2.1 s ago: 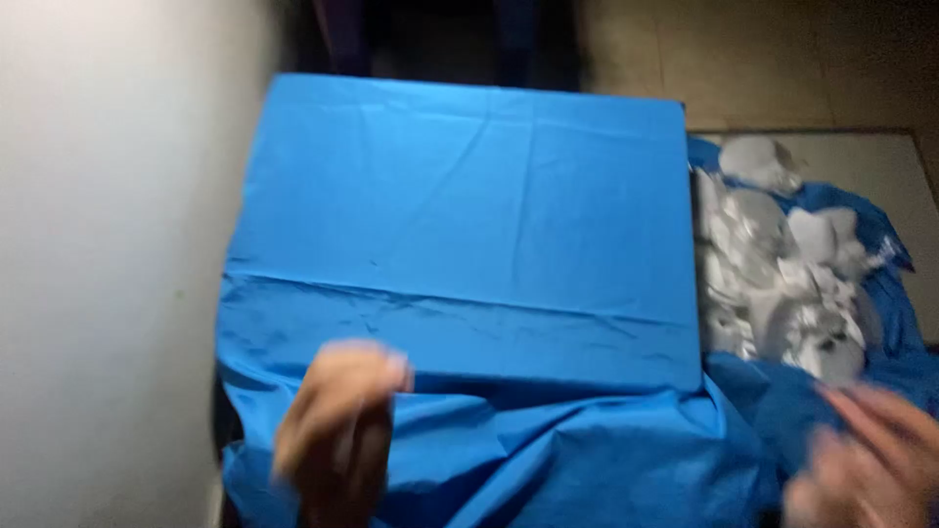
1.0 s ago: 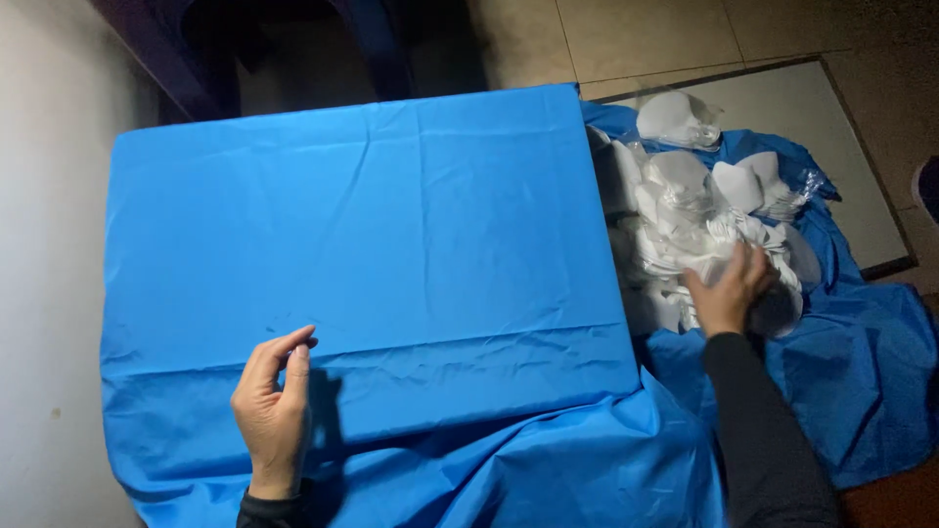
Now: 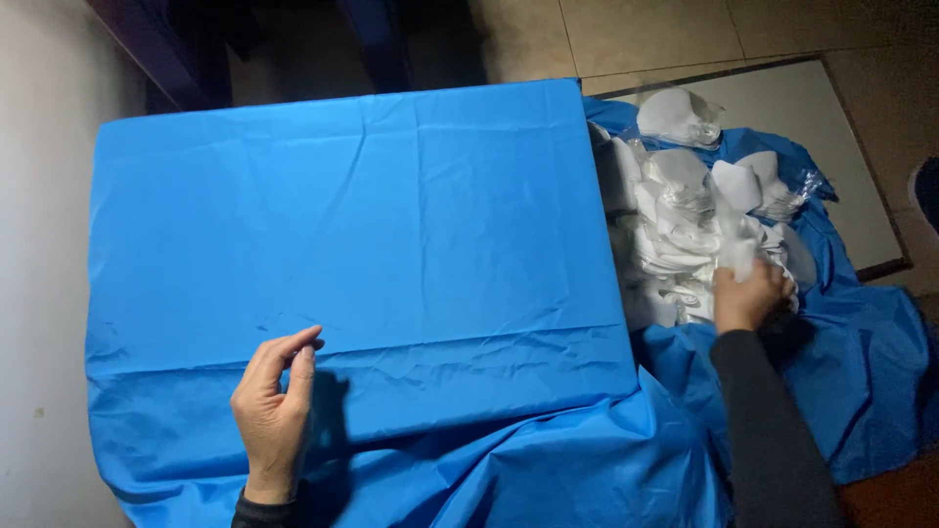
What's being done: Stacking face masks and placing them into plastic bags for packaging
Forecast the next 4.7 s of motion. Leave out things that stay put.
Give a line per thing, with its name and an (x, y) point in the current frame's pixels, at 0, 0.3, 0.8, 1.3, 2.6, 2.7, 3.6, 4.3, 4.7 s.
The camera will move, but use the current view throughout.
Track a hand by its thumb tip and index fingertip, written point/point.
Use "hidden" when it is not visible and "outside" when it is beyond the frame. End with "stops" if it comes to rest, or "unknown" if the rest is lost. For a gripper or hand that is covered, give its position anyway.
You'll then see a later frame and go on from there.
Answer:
clear plastic bag: (748, 257) (621, 254) (361, 349) (408, 347) (173, 293) (171, 293) (131, 324) stops
bundle of white face masks: (748, 261) (616, 256) (359, 353) (376, 368) (483, 174) (487, 172) stops
white face mask: hidden hidden hidden hidden hidden hidden (533, 131) (526, 149) (501, 176)
left hand: (305, 348)/(317, 329) (336, 341)/(353, 326) (324, 333)/(326, 300) (381, 387)/(390, 352) (283, 324)/(231, 283) (266, 338)/(237, 290) (321, 335)/(316, 285) (309, 318)/(300, 295) (324, 316)/(315, 290)
right hand: (729, 268)/(749, 258) (680, 270)/(725, 209) (453, 332)/(452, 253) (446, 363)/(443, 269) (537, 146)/(558, 115) (543, 144)/(564, 113) (569, 129)/(573, 126) (566, 144)/(573, 131) (557, 188)/(553, 189)

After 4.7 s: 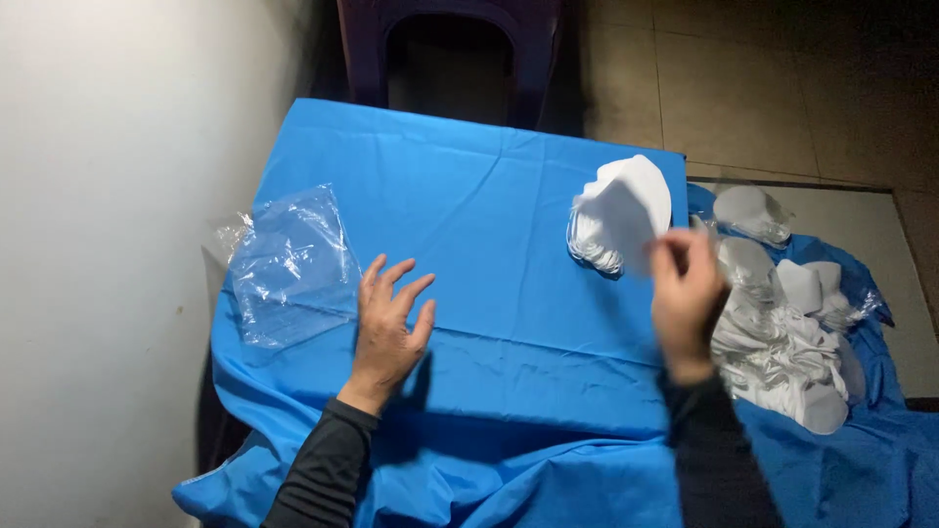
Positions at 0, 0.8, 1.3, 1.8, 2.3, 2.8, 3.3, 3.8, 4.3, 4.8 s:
white face mask: (618, 223) (499, 301) (503, 302) (503, 302) (503, 302) hidden hidden hidden hidden hidden
white face mask: hidden hidden hidden (634, 201) (614, 206) (508, 296) (495, 297) (498, 295) (506, 303) (506, 303)
left hand: (431, 302)/(432, 278) (436, 317)/(441, 294) (434, 302)/(433, 283) (427, 295)/(430, 277) (425, 293)/(428, 276) (452, 315)/(448, 277) (438, 317)/(439, 295) (434, 313)/(437, 296) (438, 299)/(433, 285) (441, 301)/(439, 287)
right hand: (661, 244)/(659, 244) (529, 316)/(518, 304) (642, 237)/(645, 228) (636, 221)/(682, 188) (641, 223)/(646, 227) (545, 307)/(550, 274) (525, 309)/(522, 284) (526, 307)/(521, 293) (645, 236)/(658, 216) (635, 225)/(676, 193)

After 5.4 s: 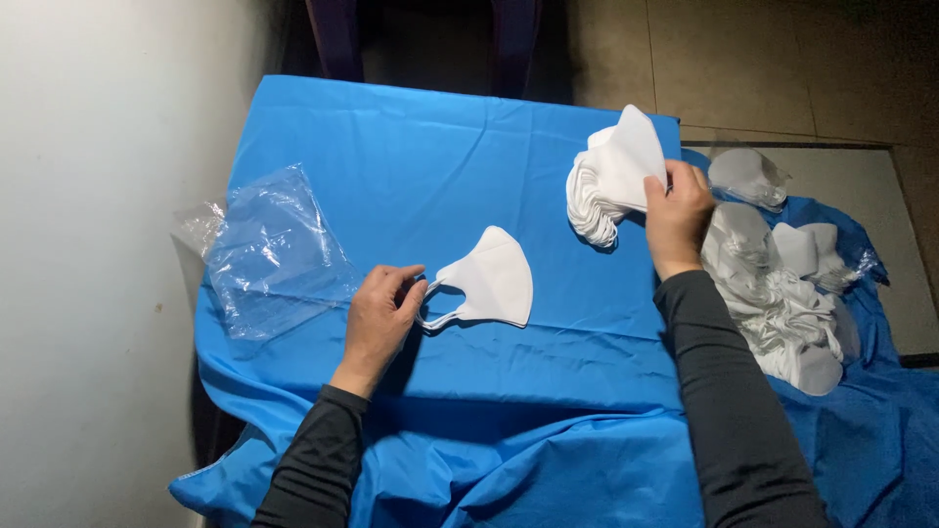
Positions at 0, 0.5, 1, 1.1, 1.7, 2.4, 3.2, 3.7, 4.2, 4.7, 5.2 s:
white face mask: (629, 160) (630, 165) (554, 228) (519, 249) (480, 274) (484, 276) (492, 277) (492, 277) (492, 277) hidden hidden
white face mask: hidden hidden hidden hidden hidden hidden (631, 167) (632, 163) (574, 213) (492, 272) (487, 274)
left hand: (425, 283)/(423, 267) (424, 283)/(421, 267) (434, 299)/(422, 240) (435, 311)/(420, 233) (427, 292)/(426, 267) (422, 298)/(429, 279) (430, 285)/(422, 267) (429, 285)/(426, 266) (442, 291)/(424, 243) (434, 288)/(429, 254) (433, 299)/(429, 269)
right hand: (652, 178)/(661, 168) (658, 186)/(667, 164) (585, 263)/(592, 248) (560, 283)/(567, 260) (521, 289)/(517, 258) (522, 295)/(510, 274) (641, 195)/(687, 162) (648, 193)/(671, 166) (605, 244)/(614, 217) (526, 293)/(541, 246) (523, 291)/(522, 255)

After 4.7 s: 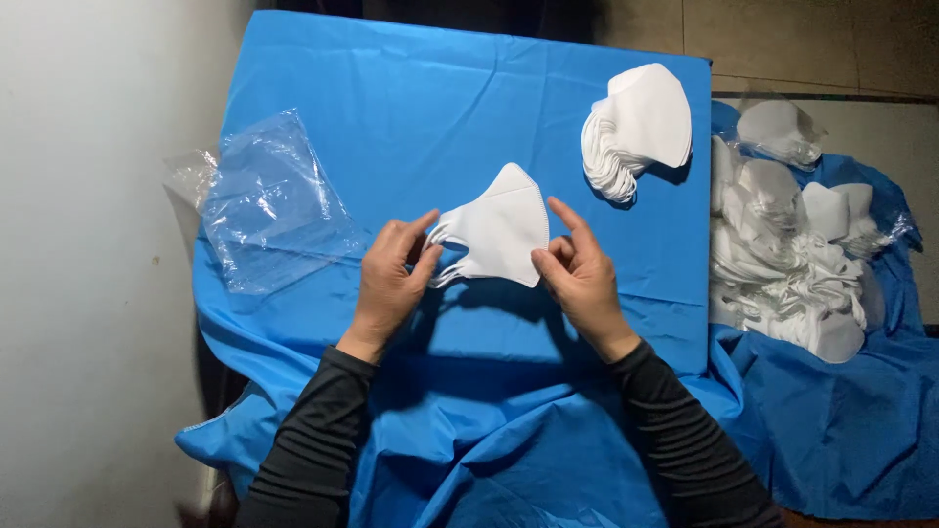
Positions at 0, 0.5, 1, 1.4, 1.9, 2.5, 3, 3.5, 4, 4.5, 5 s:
white face mask: hidden hidden hidden hidden (652, 118) (654, 111) (553, 204) (495, 239) stops
left hand: (440, 246)/(435, 210) (439, 258)/(435, 226) (428, 257)/(433, 235) (438, 249)/(425, 224) (437, 249)/(426, 225) (437, 249)/(428, 226) (455, 272)/(432, 203) (434, 249)/(436, 218) (436, 259)/(437, 233) (442, 254)/(430, 226) (441, 250)/(427, 222)
right hand: (538, 252)/(555, 202) (534, 251)/(534, 212) (527, 256)/(519, 232) (583, 209)/(583, 180) (650, 155)/(721, 105) (657, 153)/(699, 108) (604, 231)/(596, 221) (535, 255)/(542, 220) (531, 254)/(524, 227) (571, 227)/(567, 206) (651, 157)/(712, 116)

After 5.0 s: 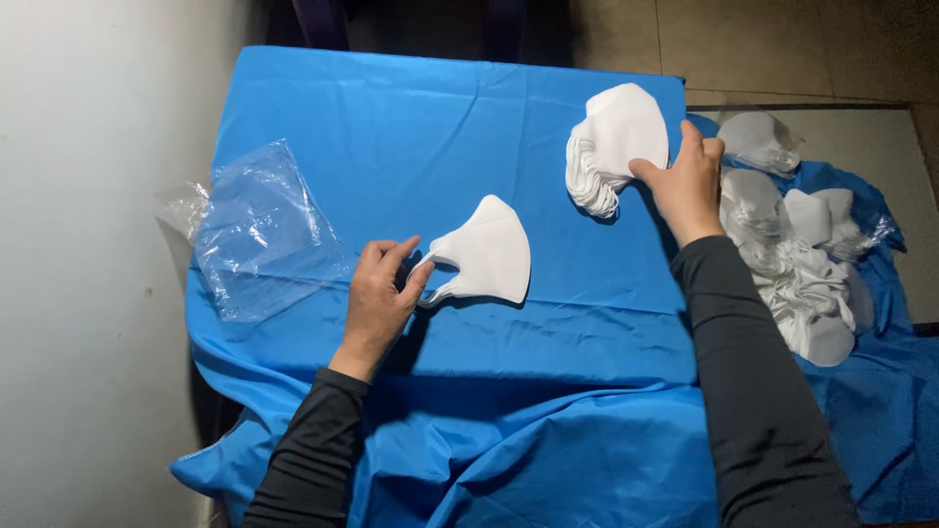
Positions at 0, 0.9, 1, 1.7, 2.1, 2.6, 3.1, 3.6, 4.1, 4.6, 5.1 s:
white face mask: (629, 132) (603, 121) (571, 151) (482, 255) (481, 255) (482, 257) (484, 267) (484, 267) (484, 267) (484, 267) hidden
white face mask: hidden hidden hidden hidden hidden hidden hidden (633, 129) (624, 130) (505, 219) (484, 248)
left hand: (430, 264)/(415, 238) (432, 264)/(420, 234) (438, 268)/(420, 223) (423, 262)/(421, 232) (428, 273)/(425, 246) (421, 275)/(422, 252) (431, 267)/(420, 245) (431, 266)/(421, 243) (432, 266)/(420, 243) (433, 293)/(408, 212) (422, 263)/(419, 233)
right hand: (630, 168)/(687, 126) (650, 147)/(652, 136) (617, 183)/(617, 161) (526, 265)/(533, 226) (524, 268)/(519, 234) (521, 270)/(508, 251) (636, 179)/(653, 151) (631, 170)/(677, 125) (658, 148)/(660, 138) (560, 244)/(563, 204) (525, 263)/(532, 225)

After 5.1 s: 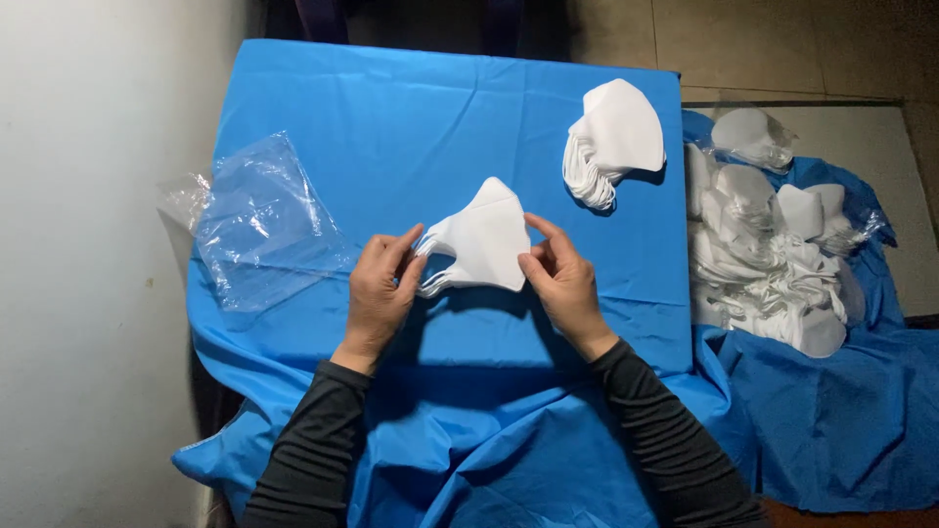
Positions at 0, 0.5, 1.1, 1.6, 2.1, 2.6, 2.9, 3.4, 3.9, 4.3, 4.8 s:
white face mask: hidden hidden hidden (622, 123) (623, 116) (626, 120) (546, 189) (489, 226) (481, 242) stops
left hand: (423, 255)/(419, 225) (423, 271)/(426, 245) (431, 263)/(418, 237) (429, 259)/(417, 235) (425, 259)/(416, 234) (432, 261)/(419, 234) (440, 256)/(425, 220) (421, 241)/(413, 202) (435, 266)/(429, 229) (423, 270)/(427, 235) (427, 238)/(413, 214)
right hand: (525, 255)/(531, 217) (518, 263)/(511, 235) (608, 194)/(608, 173) (614, 163)/(664, 120) (615, 160)/(667, 110) (653, 139)/(656, 128) (580, 220)/(585, 195) (530, 242)/(541, 198) (522, 261)/(519, 223) (517, 257)/(506, 232) (649, 159)/(676, 132)

